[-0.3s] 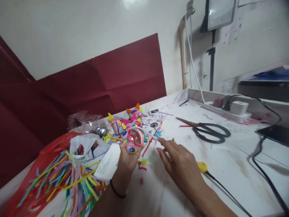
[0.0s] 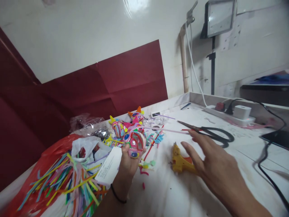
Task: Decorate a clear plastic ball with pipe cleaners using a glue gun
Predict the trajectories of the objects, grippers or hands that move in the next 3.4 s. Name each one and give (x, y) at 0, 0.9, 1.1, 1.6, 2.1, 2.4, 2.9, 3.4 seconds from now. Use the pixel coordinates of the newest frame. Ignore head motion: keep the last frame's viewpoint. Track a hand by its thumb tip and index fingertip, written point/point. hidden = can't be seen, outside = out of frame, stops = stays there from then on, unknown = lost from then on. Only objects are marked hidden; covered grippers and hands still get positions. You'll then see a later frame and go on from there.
clear plastic ball decorated with blue eyes: (136, 144) (137, 145) (136, 145) (137, 149) (140, 151) (141, 151) (143, 152) (143, 153)
yellow hot glue gun: (182, 163) (178, 159) (180, 158) (179, 159) (173, 148) (173, 148) (172, 147) (174, 148)
long light pink pipe cleaner: (165, 130) (166, 128) (168, 132) (173, 138) (157, 138) (158, 137) (192, 148) (194, 149)
left hand: (129, 142)/(130, 137) (133, 145)/(132, 134) (134, 147)/(131, 135) (136, 151)/(133, 136) (137, 157)/(134, 137) (140, 160)/(139, 140) (143, 162)/(142, 137) (139, 162)/(142, 139)
right hand: (187, 145)/(187, 134) (195, 164)/(183, 159) (198, 167)/(186, 162) (183, 172)/(170, 157) (174, 160)/(162, 147) (172, 157)/(162, 145) (173, 158)/(161, 143) (175, 157)/(165, 150)

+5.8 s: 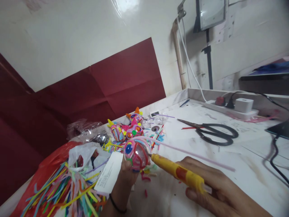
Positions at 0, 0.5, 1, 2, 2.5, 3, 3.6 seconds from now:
yellow hot glue gun: (181, 173) (178, 185) (179, 172) (200, 175) stops
long light pink pipe cleaner: (185, 152) (179, 146) (173, 144) (162, 141) (154, 149) (152, 151) (151, 150)
right hand: (182, 187)/(172, 179) (182, 191)/(175, 189) (188, 179)/(176, 166) (169, 150)/(155, 141) (170, 160)/(155, 158) (167, 162)/(154, 161) (158, 158)/(150, 156)

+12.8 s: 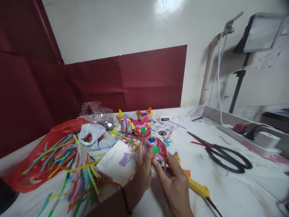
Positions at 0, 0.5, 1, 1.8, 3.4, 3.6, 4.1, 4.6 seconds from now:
clear plastic ball decorated with blue eyes: (155, 152) (157, 151) (158, 150) (159, 149) (160, 149) (160, 148) (162, 146) (161, 145)
right hand: (155, 161)/(163, 151) (157, 160)/(164, 152) (159, 158)/(163, 151) (160, 158)/(164, 150) (161, 157)/(165, 147) (162, 157)/(166, 146) (164, 154)/(168, 146) (165, 152)/(165, 147)

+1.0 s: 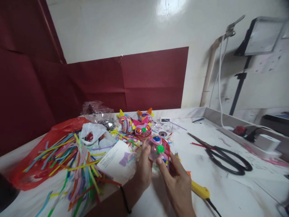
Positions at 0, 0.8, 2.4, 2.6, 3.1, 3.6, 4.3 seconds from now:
clear plastic ball decorated with blue eyes: (159, 151) (159, 149) (161, 149) (160, 148) (162, 147) stops
right hand: (160, 158)/(164, 151) (161, 158)/(165, 150) (162, 157)/(166, 148) (163, 157)/(167, 147) (165, 154)/(168, 147) (166, 153)/(166, 147) (168, 151)/(170, 145)

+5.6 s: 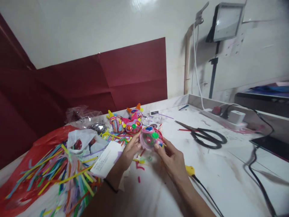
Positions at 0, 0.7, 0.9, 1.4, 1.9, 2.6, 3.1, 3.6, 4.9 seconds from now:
clear plastic ball decorated with blue eyes: (151, 139) (144, 147) (142, 148) (141, 151) (141, 149) (140, 146) (141, 146) (144, 146) (143, 148)
left hand: (142, 143)/(144, 131) (142, 147)/(140, 129) (144, 154)/(140, 130) (145, 167)/(143, 134) (147, 160)/(143, 138) (142, 149)/(139, 136) (140, 142)/(139, 133) (143, 141)/(143, 131) (148, 151)/(146, 139)
right hand: (155, 143)/(156, 136) (147, 152)/(149, 138) (145, 157)/(148, 139) (145, 163)/(145, 143) (146, 160)/(147, 141) (152, 153)/(147, 140) (154, 153)/(147, 139) (148, 154)/(149, 137) (150, 156)/(147, 140)

